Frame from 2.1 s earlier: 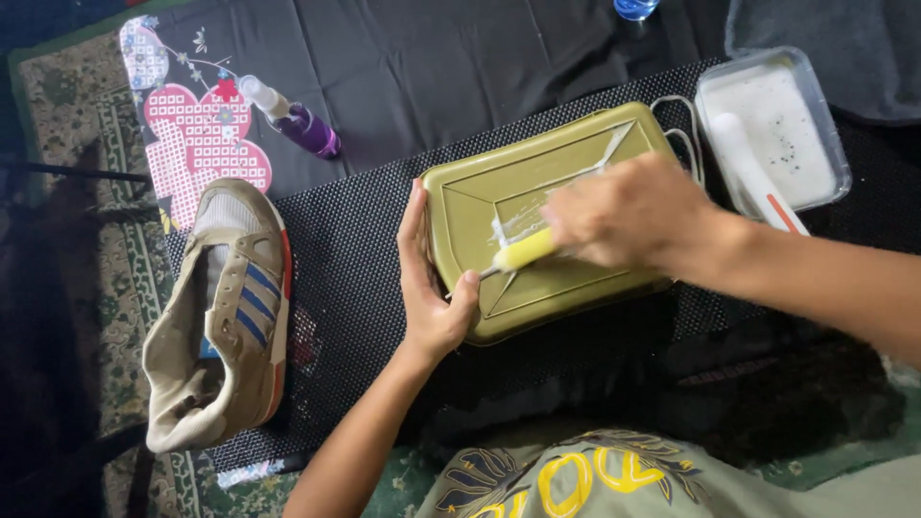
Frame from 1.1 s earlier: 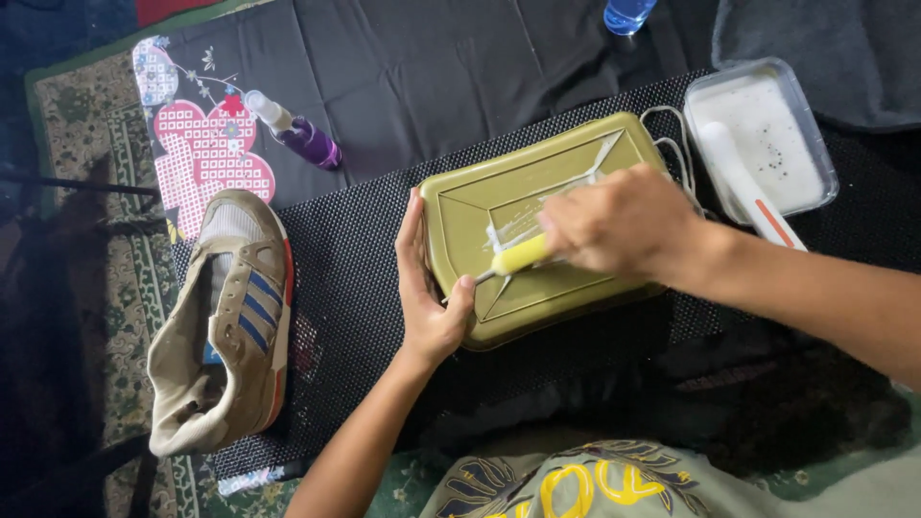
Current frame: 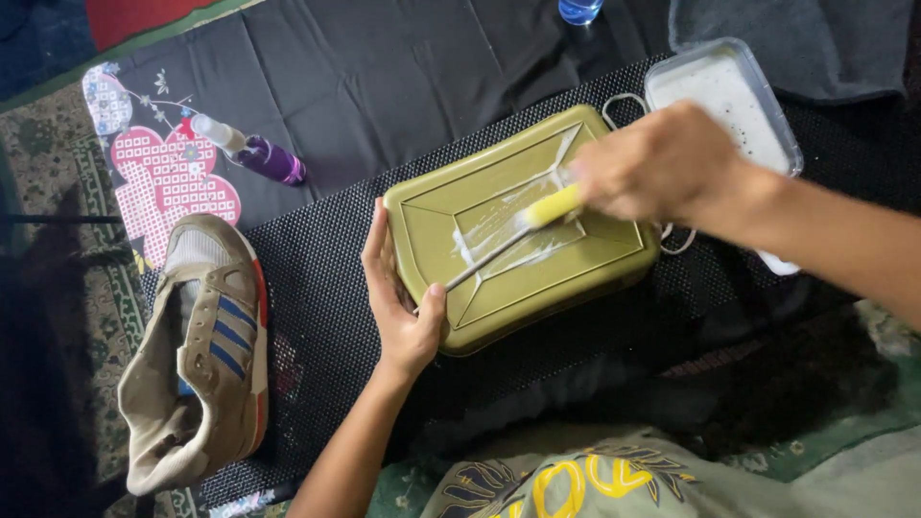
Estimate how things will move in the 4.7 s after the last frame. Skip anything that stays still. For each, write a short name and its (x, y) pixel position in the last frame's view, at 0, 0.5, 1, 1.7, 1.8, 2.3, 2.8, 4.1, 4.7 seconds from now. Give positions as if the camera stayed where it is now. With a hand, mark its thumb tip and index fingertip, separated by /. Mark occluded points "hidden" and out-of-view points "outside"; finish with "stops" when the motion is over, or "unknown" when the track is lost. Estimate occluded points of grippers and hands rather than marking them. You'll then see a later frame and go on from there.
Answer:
yellow cleaning brush: (568, 199) (596, 184) (593, 190) (599, 187) (549, 209) (566, 200) (576, 191) (503, 248) (511, 235)
grey shoelace: (521, 235) (548, 218) (537, 226) (544, 219) (508, 244) (517, 237) (525, 228) (452, 278) (457, 277)
right hand: (585, 162)/(627, 187) (593, 173)/(650, 168) (594, 183)/(641, 174) (612, 161)/(659, 168) (563, 182)/(601, 186) (577, 179)/(623, 184) (587, 152)/(635, 164) (512, 212)/(554, 223) (537, 208)/(558, 212)

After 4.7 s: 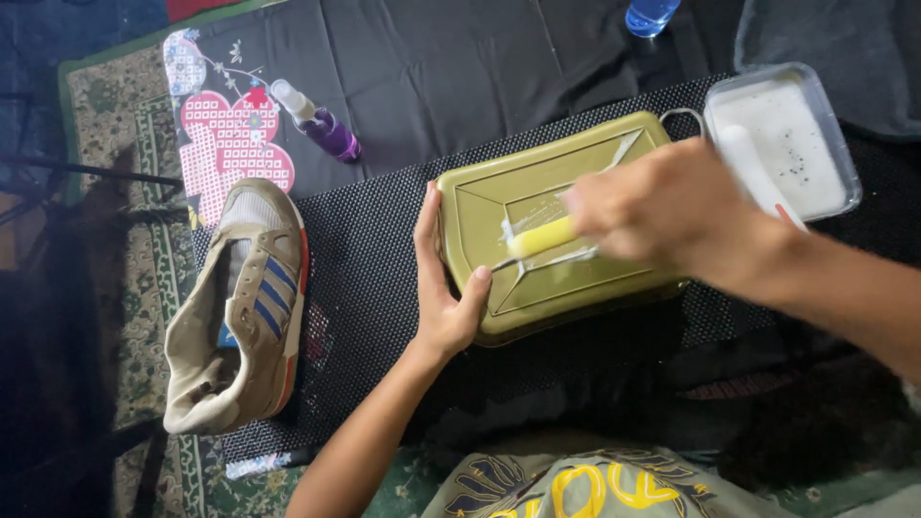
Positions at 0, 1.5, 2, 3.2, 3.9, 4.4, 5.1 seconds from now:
yellow cleaning brush: (558, 232) (562, 216) (556, 223) (608, 214) (636, 207) (586, 222) (522, 248)
grey shoelace: (507, 263) (528, 246) (519, 254) (560, 238) (577, 227) (535, 243) (700, 159)
right hand: (588, 207)/(610, 214) (568, 190)/(613, 203) (569, 195)/(610, 212) (627, 194)/(662, 206) (654, 177)/(696, 194) (592, 203)/(645, 205) (520, 233)/(565, 218)

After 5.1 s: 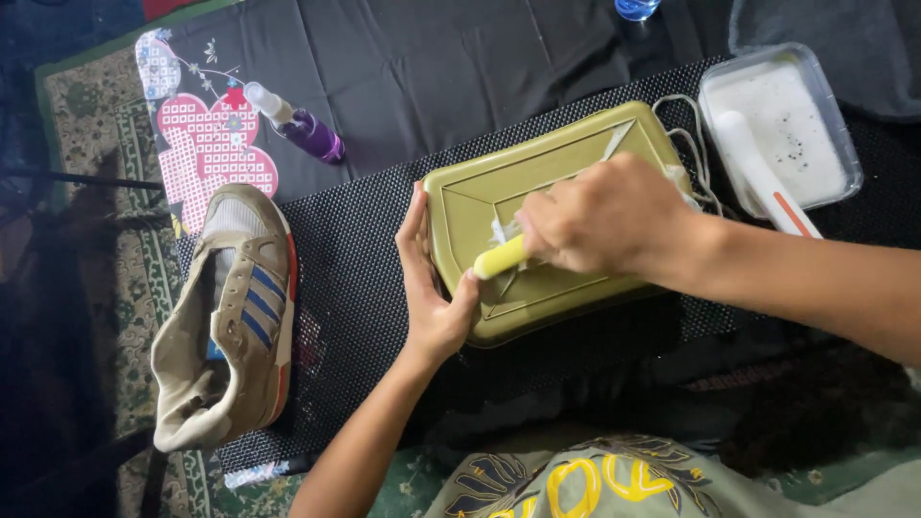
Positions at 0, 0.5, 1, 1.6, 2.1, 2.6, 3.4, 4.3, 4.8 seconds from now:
yellow cleaning brush: (515, 250) (538, 241) (561, 215) (641, 185) (684, 174) (669, 185) (554, 224) (558, 216) (609, 197)
grey shoelace: (696, 155) (490, 267) (522, 249) (606, 212) (635, 199) (615, 209) (507, 258) (517, 250) (557, 227)
right hand: (512, 236)/(558, 218) (540, 223)/(585, 214) (569, 188)/(611, 190) (648, 169)/(694, 170) (705, 142)/(746, 165) (679, 168)/(726, 178) (577, 202)/(602, 204) (568, 195)/(615, 197) (622, 178)/(669, 179)

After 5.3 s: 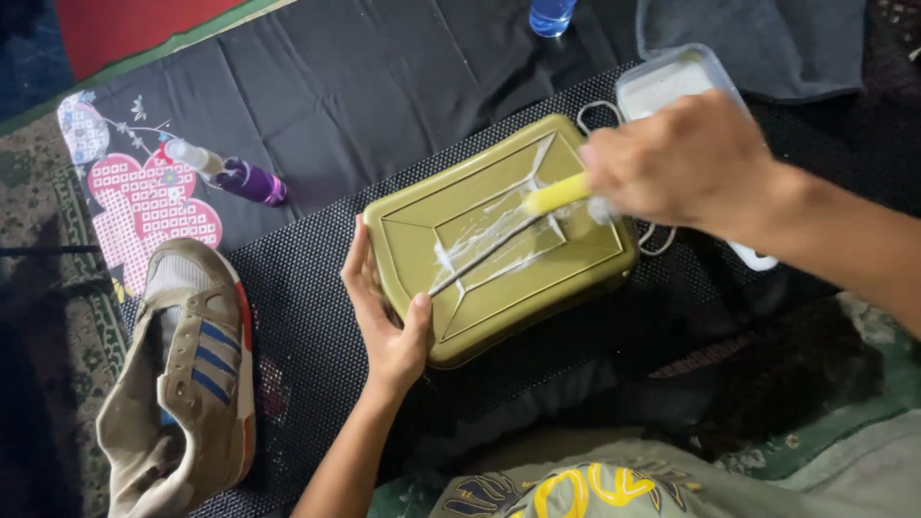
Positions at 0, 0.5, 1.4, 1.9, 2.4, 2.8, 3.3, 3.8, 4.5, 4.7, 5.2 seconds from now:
yellow cleaning brush: (574, 187) (585, 178) (581, 197) (561, 209) (526, 226) (494, 247) (458, 272) (480, 252) (524, 216) (615, 185) (629, 182)
grey shoelace: (532, 219) (552, 211) (525, 231) (497, 246) (468, 264) (441, 286) (602, 200) (431, 291) (492, 249) (574, 214) (572, 214)
right hand: (592, 175)/(632, 170) (598, 146)/(644, 159) (593, 174)/(631, 174) (569, 180)/(619, 190) (534, 195)/(580, 204) (502, 228)/(533, 222) (461, 242)/(503, 241) (490, 226)/(526, 226) (536, 187)/(577, 200) (624, 155)/(678, 168) (650, 151)/(683, 166)

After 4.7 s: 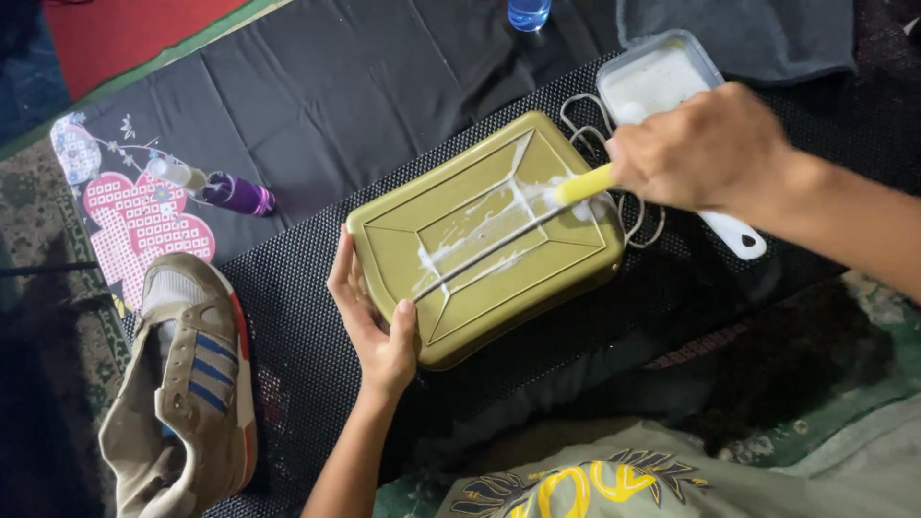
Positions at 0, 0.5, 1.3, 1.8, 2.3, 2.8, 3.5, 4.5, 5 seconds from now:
yellow cleaning brush: (600, 180) (614, 176) (464, 289) (484, 263) (466, 271) (466, 264) (534, 212) (519, 217) (540, 205)
grey shoelace: (554, 213) (552, 213) (568, 204) (443, 301) (581, 197) (581, 186) (474, 250) (464, 254) (492, 238)
left hand: (405, 302)/(344, 238) (403, 301)/(341, 238) (408, 315)/(338, 241) (422, 312)/(336, 239) (410, 292)/(342, 234) (418, 293)/(341, 231) (408, 293)/(341, 235) stops
right hand: (606, 149)/(663, 160) (634, 143)/(668, 157) (465, 259)/(503, 262) (488, 229)/(527, 242) (468, 240)/(509, 246) (462, 247)/(504, 240) (543, 176)/(585, 182) (518, 195)/(573, 198) (547, 189)/(586, 180)

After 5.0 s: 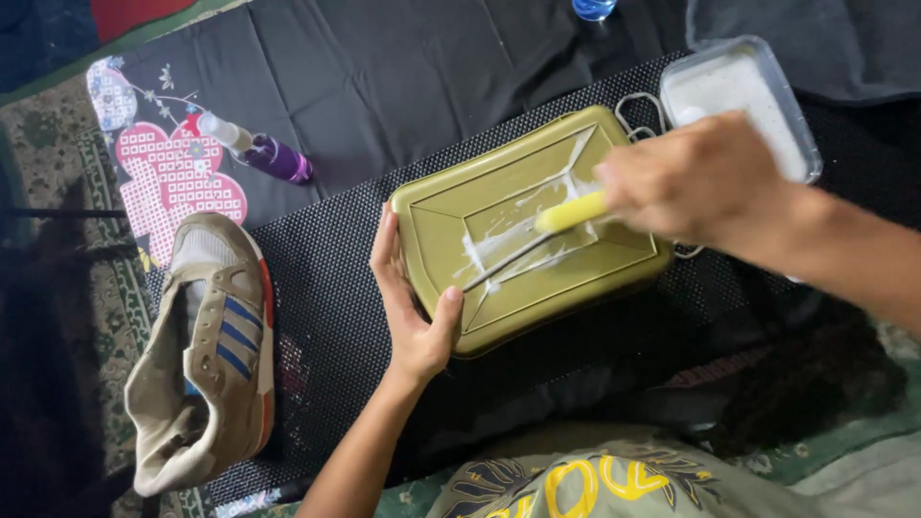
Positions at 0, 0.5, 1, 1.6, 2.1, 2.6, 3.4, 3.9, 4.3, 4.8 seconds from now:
yellow cleaning brush: (589, 207) (574, 216) (589, 189) (534, 297) (543, 285) (569, 277) (584, 276) (616, 254) (594, 258) (619, 234)
grey shoelace: (545, 237) (533, 245) (571, 208) (600, 197) (597, 204) (600, 205) (605, 219) (629, 217) (620, 228) (563, 209)
left hand: (454, 289)/(387, 217) (456, 288)/(389, 217) (456, 285)/(390, 217) (465, 287)/(388, 211) (460, 287)/(386, 212) (460, 288)/(388, 213) (448, 294)/(441, 297) (444, 296)/(444, 301) (429, 298)/(426, 298) (439, 297)/(436, 294)
right hand: (599, 192)/(642, 187) (594, 190)/(629, 200) (599, 195)/(626, 198) (548, 313)/(530, 279) (564, 310)/(549, 277) (590, 301)/(575, 273) (601, 302)/(585, 269) (640, 273)/(620, 235) (612, 285)/(595, 249) (642, 250)/(620, 218)

